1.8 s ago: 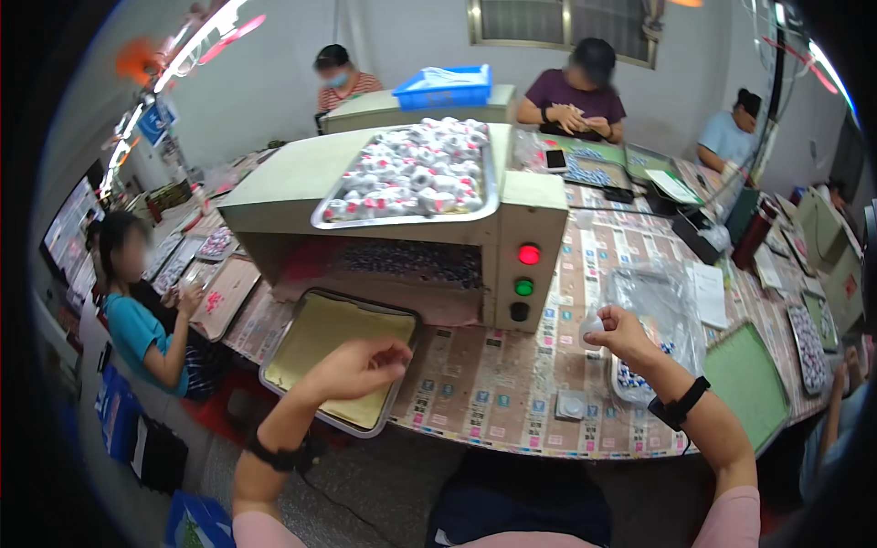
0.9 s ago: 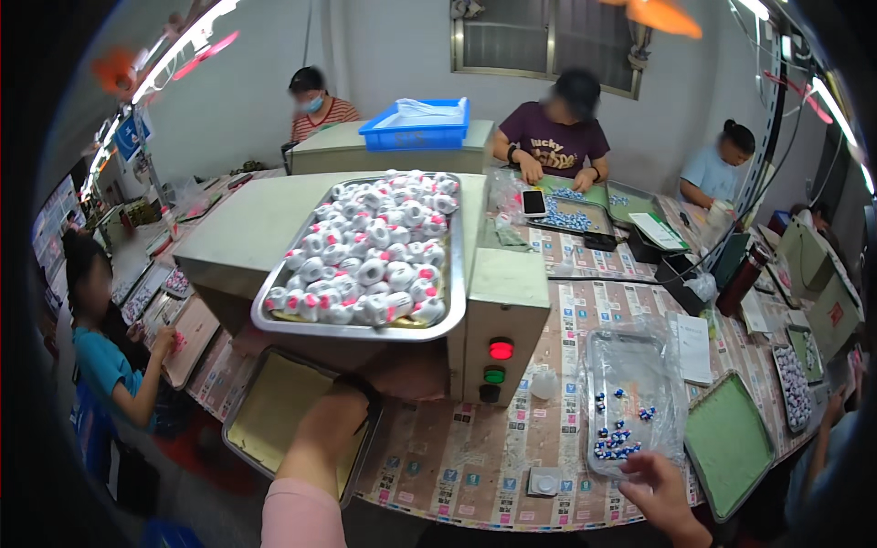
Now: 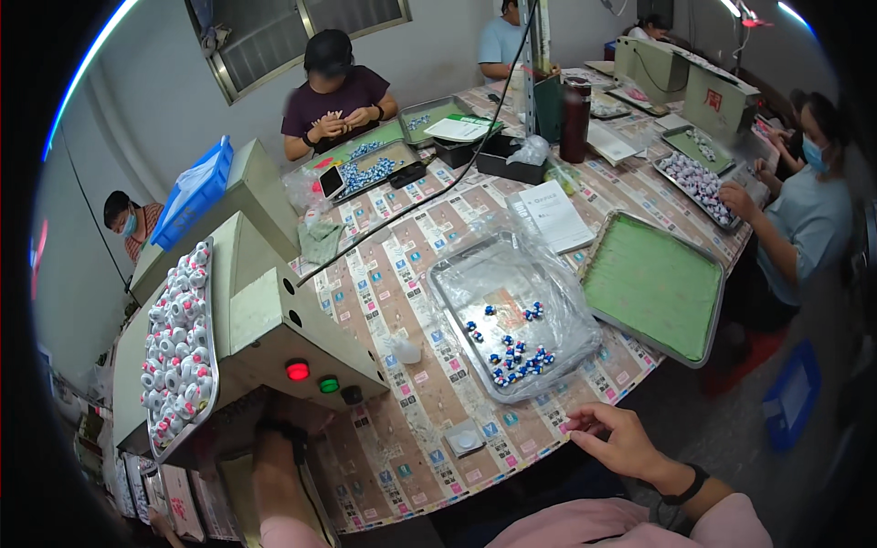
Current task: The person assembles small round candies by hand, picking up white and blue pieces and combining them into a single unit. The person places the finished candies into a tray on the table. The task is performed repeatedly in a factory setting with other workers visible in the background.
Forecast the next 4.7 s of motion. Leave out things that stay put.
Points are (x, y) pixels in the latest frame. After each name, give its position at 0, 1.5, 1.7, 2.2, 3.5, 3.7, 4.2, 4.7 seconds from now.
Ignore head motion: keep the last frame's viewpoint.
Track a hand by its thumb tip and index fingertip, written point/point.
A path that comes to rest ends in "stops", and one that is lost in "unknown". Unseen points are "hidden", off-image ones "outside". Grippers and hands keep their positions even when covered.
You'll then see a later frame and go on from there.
handful of blue pieces: hidden (394, 420) (468, 364) (507, 349) hidden hidden hidden hidden
metal tray with yellow liner: (249, 500) (249, 500) (249, 500) (249, 500) (276, 499) (280, 510) outside hidden
metal tray of white and pink pieces: (181, 348) (181, 348) (181, 348) (181, 348) (179, 351) (180, 344) (173, 447) outside
left hand: (338, 403)/(329, 393) (375, 396)/(388, 395) (467, 342)/(470, 344) (497, 303)/(509, 308) (304, 525)/(299, 529) (315, 535)/(306, 524) outside unknown
right hand: (576, 437)/(573, 415) (587, 425)/(582, 408) (589, 429)/(584, 412) (591, 432)/(587, 415) (203, 380)/(207, 375) (198, 370)/(197, 363) (216, 464)/(210, 453) outside

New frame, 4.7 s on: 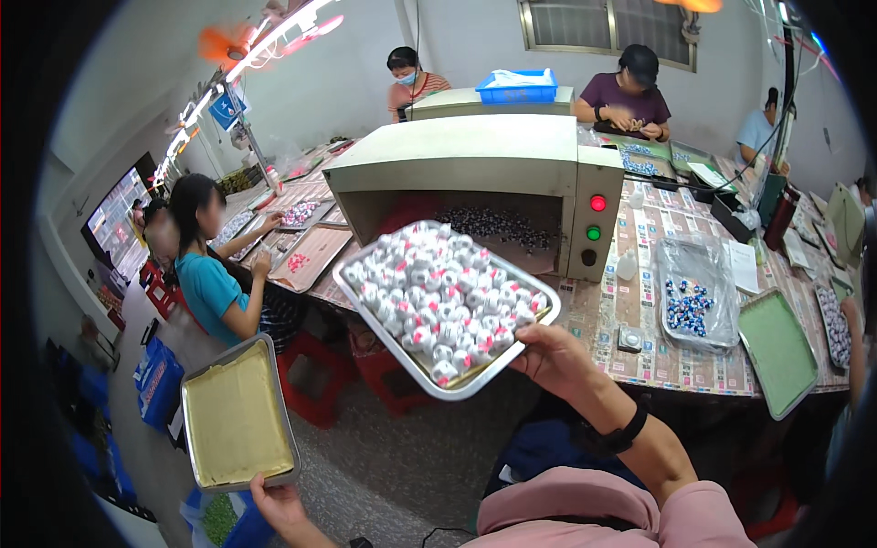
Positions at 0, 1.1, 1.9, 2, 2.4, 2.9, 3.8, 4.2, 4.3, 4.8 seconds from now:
metal tray with yellow liner: (238, 415) (384, 324) (530, 336) (587, 338) (690, 369) (789, 366) (740, 257) (700, 244) stops
metal tray of white and pink pieces: (444, 304) (498, 326) (477, 312) stops
left hand: (257, 475)/(254, 462) (350, 397)/(353, 372) (470, 428)/(472, 398) (514, 438)/(522, 408) (625, 436)/(629, 417) (617, 420)/(627, 409) (466, 347)/(468, 336) (452, 351)/(451, 342) (450, 350)/(448, 341) (461, 344)/(457, 334)
right hand: (521, 332)/(503, 315) (527, 337)/(528, 344) (636, 376)/(612, 372) (692, 394)/(663, 383) (764, 440)/(745, 414) (797, 460)/(796, 443) (763, 299)/(760, 291) (734, 274)/(726, 270) (732, 272)/(723, 269) (727, 288)/(732, 283)

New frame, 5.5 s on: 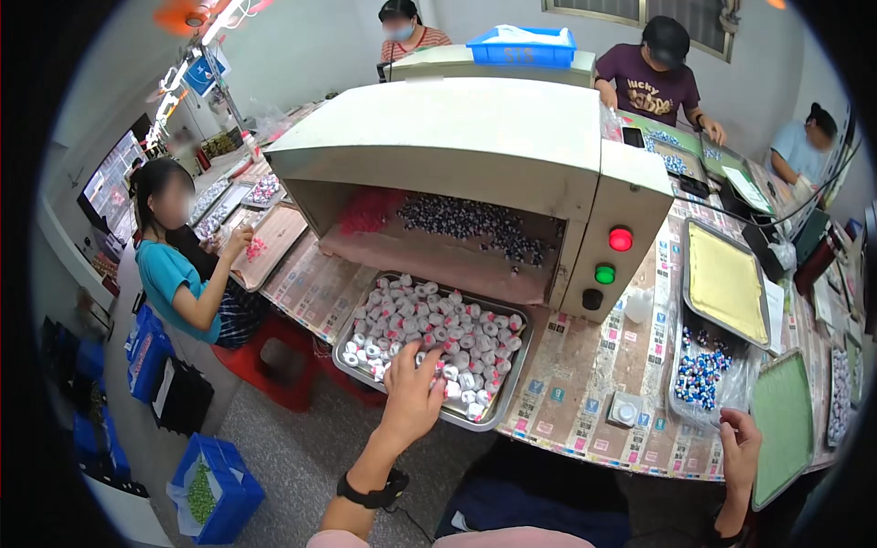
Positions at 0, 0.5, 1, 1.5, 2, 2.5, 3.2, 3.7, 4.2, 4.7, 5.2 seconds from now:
white piece with pink bow: hidden hidden hidden (579, 453) (601, 457) (595, 456) (584, 454) (578, 458) (581, 455) (592, 456) (593, 465)
small blue piece: hidden hidden hidden hidden (657, 455) (646, 448) (642, 422) (628, 413) (627, 413) (609, 457) (606, 465)
left hand: (438, 382)/(439, 349) (455, 384)/(458, 363) (445, 387)/(446, 373) (566, 453)/(577, 444) (594, 459)/(608, 444) (592, 459)/(599, 445) (579, 454)/(593, 441) (571, 458)/(585, 445) (573, 455)/(585, 442) (587, 458)/(597, 445) (589, 469)/(597, 455)
right hand: (726, 428)/(726, 415) (717, 440)/(717, 429) (715, 416)/(717, 409) (711, 414)/(715, 399) (669, 455)/(661, 443) (653, 450)/(649, 437) (648, 429)/(650, 418) (634, 415)/(636, 409) (634, 416)/(635, 409) (616, 463)/(618, 452) (613, 472)/(615, 459)

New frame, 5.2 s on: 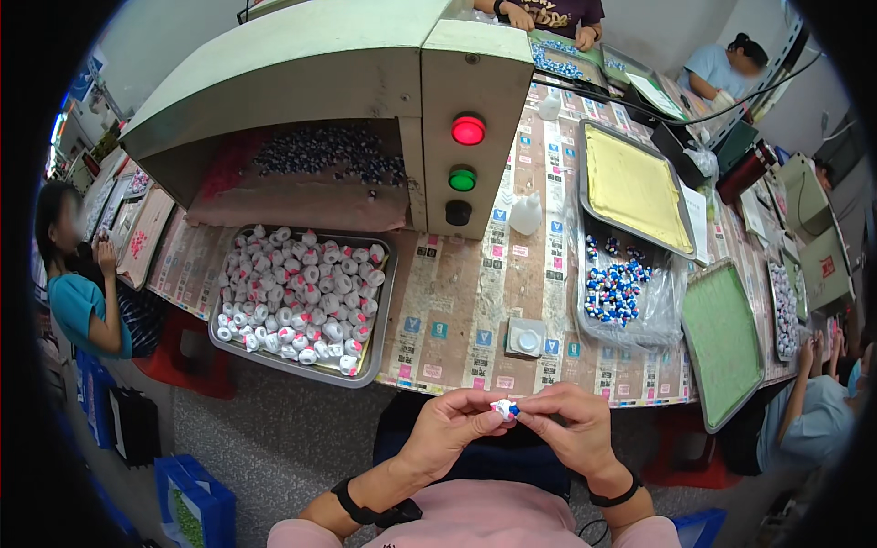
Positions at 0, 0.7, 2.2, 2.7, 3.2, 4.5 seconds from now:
white piece with pink bow: (502, 408) (498, 423) hidden (710, 393) stops
small blue piece: (514, 410) (509, 429) hidden (709, 400) stops
white piece with pink bow: hidden hidden hidden hidden (483, 416) (489, 398)
left hand: (496, 416)/(503, 398) (496, 432)/(500, 412) (324, 357)/(320, 334) (335, 346)/(333, 326) (465, 421)/(474, 403) (484, 400)/(496, 383)
right hand: (523, 418)/(522, 403) (527, 437)/(524, 422) (694, 383)/(707, 369) (652, 325)/(656, 310) (629, 316)/(628, 303) (552, 355)/(551, 339)

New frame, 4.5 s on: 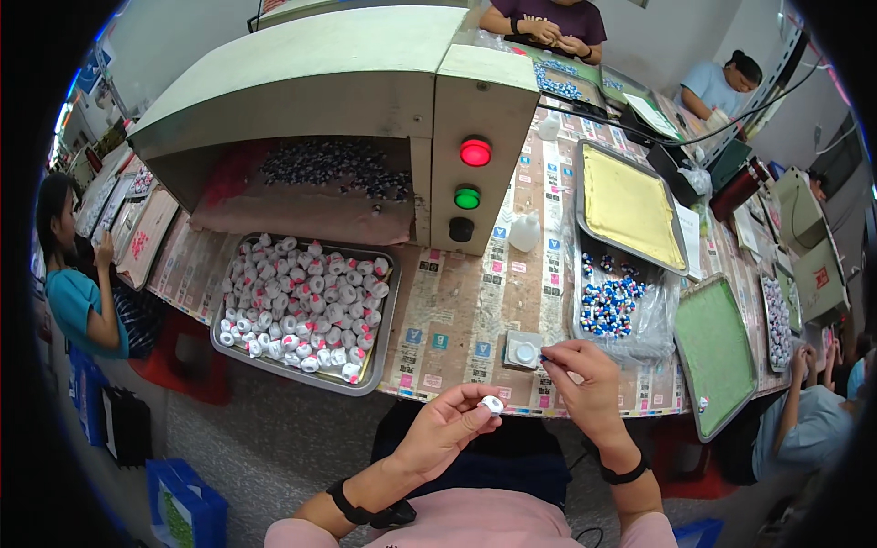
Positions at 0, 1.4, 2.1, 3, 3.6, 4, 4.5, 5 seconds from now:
white piece with pink bow: (492, 404) (499, 416) (705, 383) stops
small blue piece: (544, 358) (505, 419) hidden (706, 392) stops
white piece with pink bow: hidden hidden hidden hidden (361, 357) (426, 398) (471, 407) (488, 407)
small blue piece: hidden hidden hidden hidden (562, 369) (541, 353) (533, 354) (503, 408)
left hand: (484, 409)/(496, 393) (499, 421)/(504, 404) (358, 365)/(353, 337) (342, 382)/(334, 353) (362, 365)/(360, 351) (417, 410)/(428, 384) (466, 413)/(477, 393) (482, 415)/(489, 394)
right hand: (550, 367)/(548, 351) (517, 423)/(516, 411) (703, 389)/(707, 385) (637, 337)/(639, 328) (567, 379)/(561, 366) (549, 364)/(547, 350) (538, 360)/(536, 350) (512, 416)/(510, 399)

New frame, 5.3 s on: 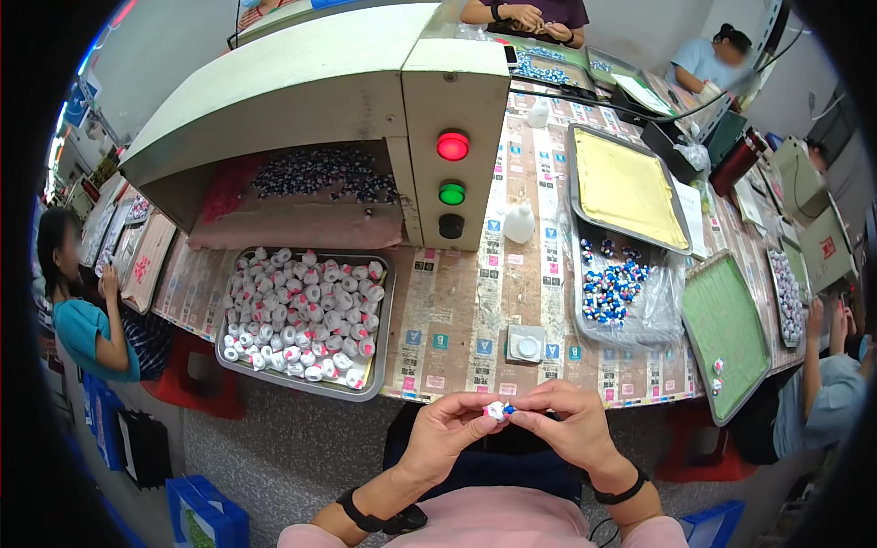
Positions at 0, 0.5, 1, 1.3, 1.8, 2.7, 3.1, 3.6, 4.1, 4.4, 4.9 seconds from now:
white piece with pink bow: (495, 410) (503, 416) (713, 356) stops
small blue piece: (508, 410) (508, 418) (607, 399) (656, 384) (717, 359) stops
white piece with pink bow: hidden hidden hidden hidden hidden (477, 406) (481, 406) (487, 397) (485, 401) (482, 400) (496, 399)
small blue piece: hidden hidden hidden hidden hidden hidden hidden (565, 364) (537, 345) (534, 346) (514, 400)
left hand: (490, 421)/(494, 397) (500, 428)/(501, 404) (373, 389)/(368, 361) (363, 365)/(362, 342) (362, 364)/(367, 356) (470, 408)/(479, 390) (471, 411)/(482, 391) (479, 404)/(490, 381) (476, 406)/(488, 386) (474, 405)/(485, 385) (489, 406)/(498, 386)
right hand: (517, 418)/(513, 400) (521, 424)/(517, 409) (718, 361)/(720, 357) (702, 350)/(706, 337) (621, 314)/(620, 304) (603, 306)/(603, 292) (609, 302)/(606, 291) (572, 369)/(568, 358) (544, 351)/(542, 341) (538, 350)/(537, 341) (525, 406)/(523, 392)

